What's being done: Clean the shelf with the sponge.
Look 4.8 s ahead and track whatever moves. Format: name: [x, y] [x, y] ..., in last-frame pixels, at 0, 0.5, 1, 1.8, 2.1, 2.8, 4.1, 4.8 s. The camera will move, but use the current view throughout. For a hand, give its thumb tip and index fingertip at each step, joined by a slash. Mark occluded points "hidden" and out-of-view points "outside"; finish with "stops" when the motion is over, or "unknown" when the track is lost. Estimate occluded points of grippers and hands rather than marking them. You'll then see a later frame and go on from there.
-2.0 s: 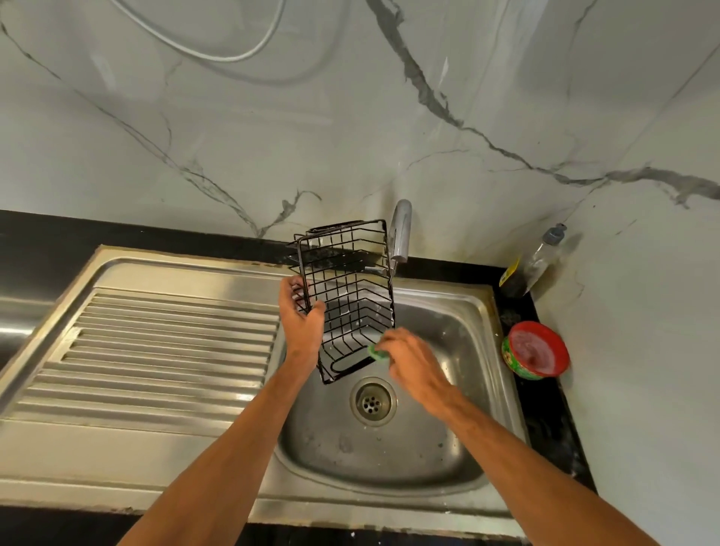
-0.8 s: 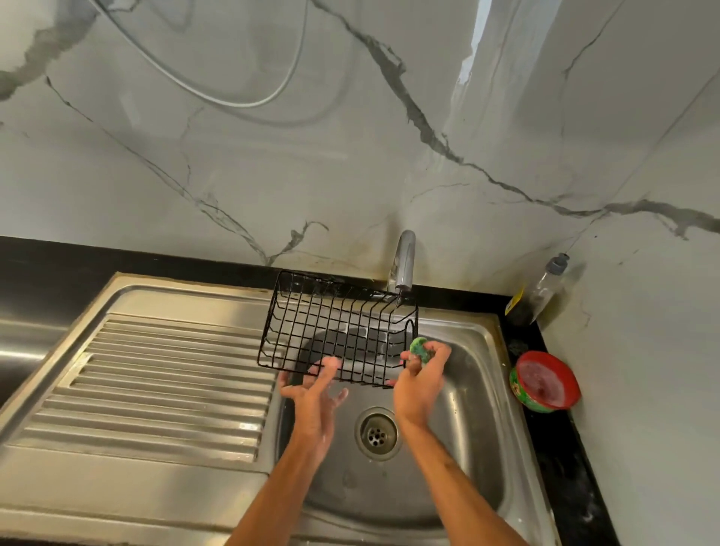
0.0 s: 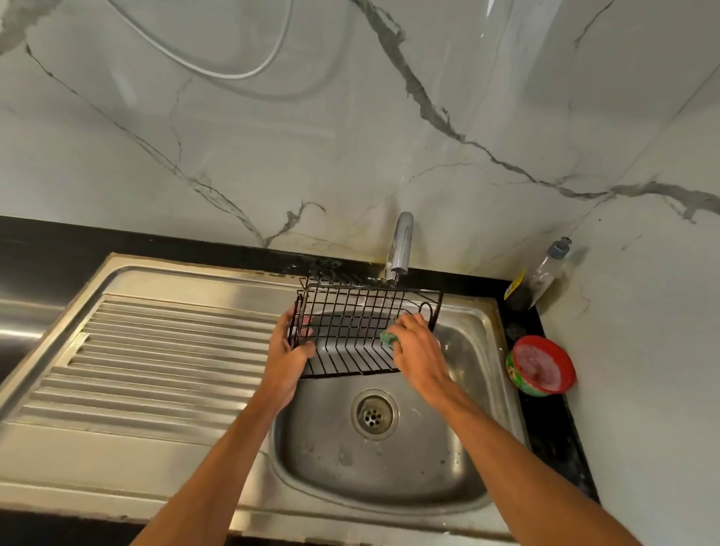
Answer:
black wire shelf basket: [364, 330] [373, 315] [378, 309] [375, 311] [370, 309] [354, 314] [361, 336] [392, 335]
green sponge: [389, 337] [384, 336] [390, 324] [379, 344] [390, 331] [394, 343] [416, 319] [394, 297]
left hand: [314, 351]/[300, 312] [320, 336]/[308, 296] [327, 334]/[317, 297] [325, 333]/[318, 297] [316, 333]/[304, 294] [305, 342]/[295, 304] [337, 338]/[319, 307] [365, 335]/[345, 296]
right hand: [392, 348]/[388, 332] [388, 342]/[378, 337] [390, 330]/[385, 320] [385, 354]/[374, 347] [395, 339]/[386, 330] [403, 349]/[390, 342] [407, 326]/[416, 312] [391, 309]/[394, 292]

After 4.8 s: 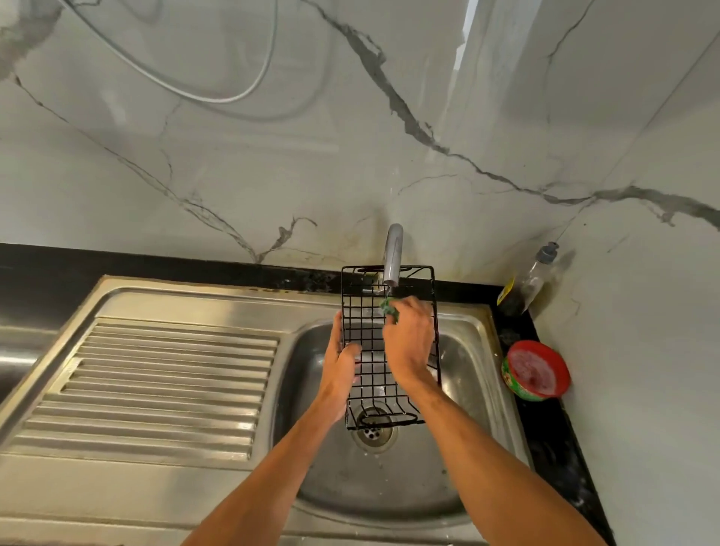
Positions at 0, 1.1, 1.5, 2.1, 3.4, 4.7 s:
black wire shelf basket: [387, 347] [380, 330] [369, 319] [357, 313] [343, 302] [345, 352]
green sponge: [388, 308] [358, 363] [373, 337] [374, 367] [371, 357] [374, 311]
left hand: [360, 348]/[339, 310] [345, 318]/[325, 304] [340, 304]/[316, 293] [327, 305]/[305, 288] [316, 301]/[296, 281] [310, 349]/[332, 368]
right hand: [386, 320]/[387, 304] [361, 368]/[352, 358] [378, 346]/[372, 332] [375, 358]/[369, 353] [378, 357]/[370, 346] [380, 322]/[373, 300]

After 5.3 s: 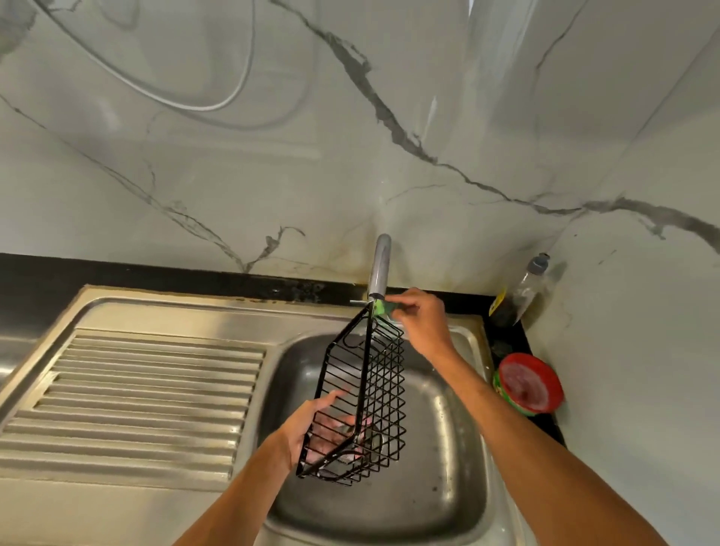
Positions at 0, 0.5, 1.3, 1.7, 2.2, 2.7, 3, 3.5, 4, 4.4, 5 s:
black wire shelf basket: [360, 400] [352, 398] [348, 386] [353, 386] [350, 383] [348, 381] [342, 376] [339, 368] [354, 368] [365, 379] [368, 384]
green sponge: [380, 308] [365, 327] [376, 318] [360, 312] [357, 354] [349, 354] [377, 352] [391, 352] [388, 335] [397, 339] [366, 323]
left hand: [340, 398]/[346, 406] [338, 395]/[351, 407] [332, 385]/[351, 396] [338, 385]/[351, 394] [333, 379]/[349, 388] [330, 381]/[356, 397] [327, 381]/[351, 396] [332, 398]/[358, 390] [347, 392]/[343, 408] [346, 360]/[355, 347] [371, 363]/[378, 346]
right hand: [390, 313]/[383, 300] [374, 341]/[362, 328] [383, 316]/[377, 311] [366, 324]/[356, 309] [371, 357]/[359, 347] [363, 362]/[349, 350] [390, 356]/[377, 341] [395, 362]/[387, 345] [390, 344]/[384, 332] [401, 344]/[394, 336] [378, 327]/[365, 315]

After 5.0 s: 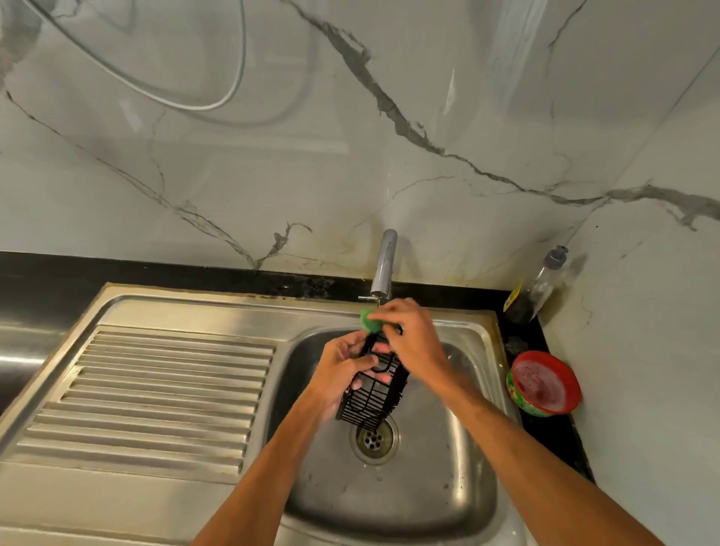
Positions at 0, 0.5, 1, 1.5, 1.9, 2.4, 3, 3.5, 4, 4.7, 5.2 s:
black wire shelf basket: [374, 383] [366, 373] [358, 370] [362, 372] [358, 380] [362, 393] [373, 364] [350, 393] [351, 383] [347, 397] [346, 403]
green sponge: [371, 321] [375, 312] [382, 324] [387, 316] [366, 328] [374, 344] [392, 303] [372, 326] [404, 330] [387, 325] [354, 337]
left hand: [376, 362]/[383, 344] [367, 351]/[375, 327] [351, 344]/[368, 327] [353, 334]/[366, 325] [336, 296]/[382, 330] [334, 295]/[386, 340] [342, 318]/[365, 348] [359, 340]/[368, 333] [351, 337]/[364, 330] [351, 327]/[364, 320] [348, 327]/[359, 320]
right hand: [384, 325]/[370, 313] [387, 316]/[375, 304] [390, 333]/[376, 321] [393, 323]/[383, 311] [369, 334]/[357, 324] [379, 347]/[365, 336] [392, 305]/[384, 300] [370, 330]/[361, 318] [403, 333]/[394, 315] [399, 334]/[385, 312] [371, 353]/[356, 333]

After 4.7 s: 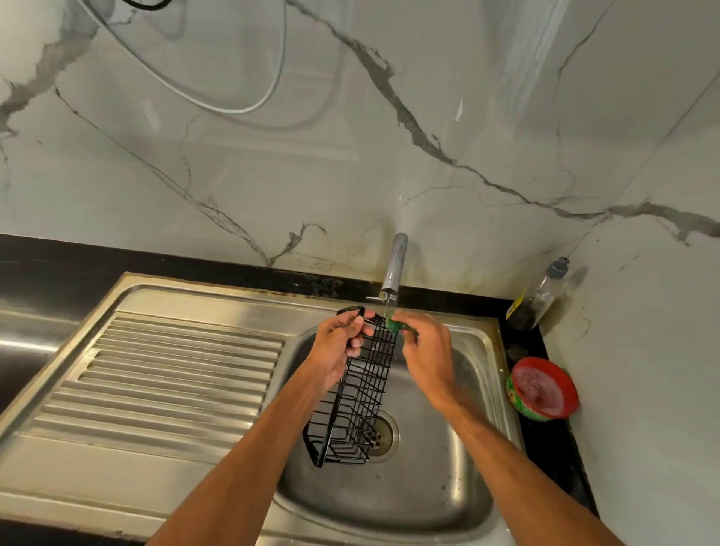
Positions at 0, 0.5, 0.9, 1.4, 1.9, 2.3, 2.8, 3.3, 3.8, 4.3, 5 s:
black wire shelf basket: [353, 390] [352, 395] [363, 394] [360, 392] [368, 384] [357, 386] [364, 365] [361, 366] [362, 368] [362, 387] [366, 371]
green sponge: [395, 323] [363, 332] [362, 354] [361, 351] [401, 348] [385, 345] [394, 328] [402, 324] [363, 339] [385, 309] [349, 367]
left hand: [360, 323]/[373, 317] [357, 324]/[368, 318] [354, 319]/[364, 313] [351, 316]/[361, 309] [348, 313]/[356, 306] [327, 312]/[337, 305] [346, 323]/[338, 301] [353, 339]/[357, 324] [348, 332]/[368, 324] [360, 332]/[382, 342] [356, 305]/[381, 327]
right hand: [405, 332]/[394, 311] [379, 348]/[365, 328] [378, 372]/[361, 352] [373, 358]/[362, 338] [403, 355]/[397, 342] [382, 349]/[374, 340] [391, 335]/[388, 319] [399, 327]/[394, 314] [374, 347]/[360, 336] [393, 317]/[381, 306] [359, 375]/[344, 367]

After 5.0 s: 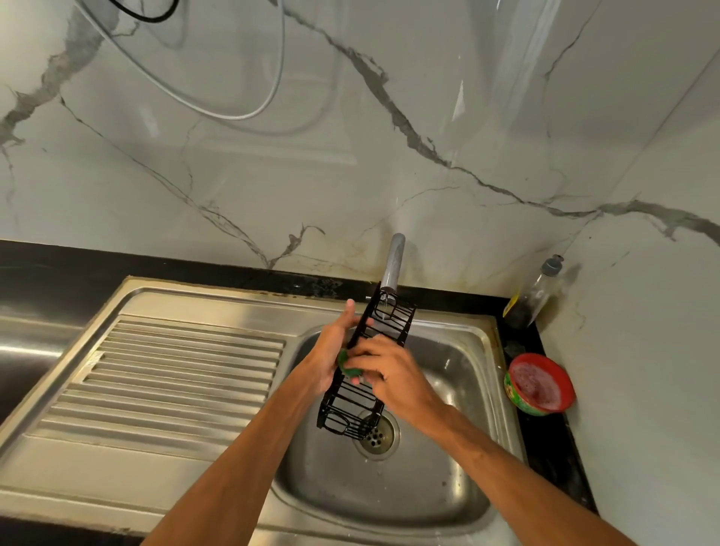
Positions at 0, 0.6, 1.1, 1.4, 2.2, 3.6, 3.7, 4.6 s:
black wire shelf basket: [366, 368] [359, 359] [369, 374] [371, 375] [375, 375] [356, 353] [354, 352] [374, 378]
green sponge: [349, 364] [381, 328] [390, 319] [389, 315] [354, 307] [390, 321] [375, 336] [406, 350]
left hand: [355, 304]/[379, 325] [331, 327]/[343, 318] [320, 359]/[333, 356] [323, 362]/[336, 364] [329, 366]/[342, 361] [309, 352]/[324, 347] [310, 352]/[324, 348] [323, 360]/[338, 354]
right hand: [359, 372]/[344, 364] [392, 334]/[380, 317] [392, 326]/[383, 310] [390, 320]/[382, 305] [362, 312]/[349, 303] [392, 327]/[378, 312] [380, 345]/[364, 334] [410, 360]/[404, 346]

